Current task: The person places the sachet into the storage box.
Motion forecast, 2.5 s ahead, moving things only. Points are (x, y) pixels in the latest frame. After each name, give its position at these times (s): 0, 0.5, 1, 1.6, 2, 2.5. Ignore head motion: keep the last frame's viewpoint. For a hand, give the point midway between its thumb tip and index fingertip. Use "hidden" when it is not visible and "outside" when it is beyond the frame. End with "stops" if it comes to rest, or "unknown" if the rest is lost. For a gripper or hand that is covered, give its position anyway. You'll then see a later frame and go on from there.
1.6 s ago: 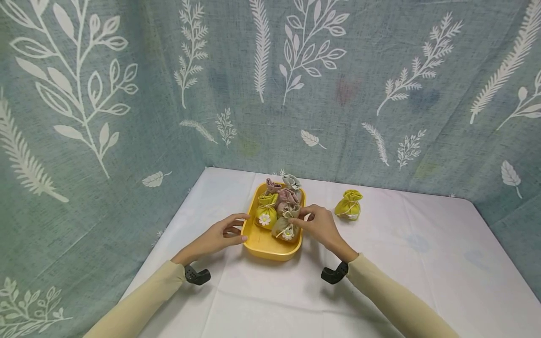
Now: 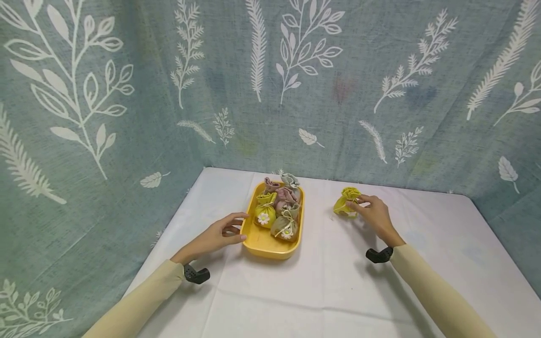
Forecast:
yellow drawstring sachet: (347, 203) (347, 203) (347, 206) (335, 208) (327, 209) (310, 213)
right hand: (340, 199) (339, 201) (338, 201) (329, 208) (324, 210) (303, 213)

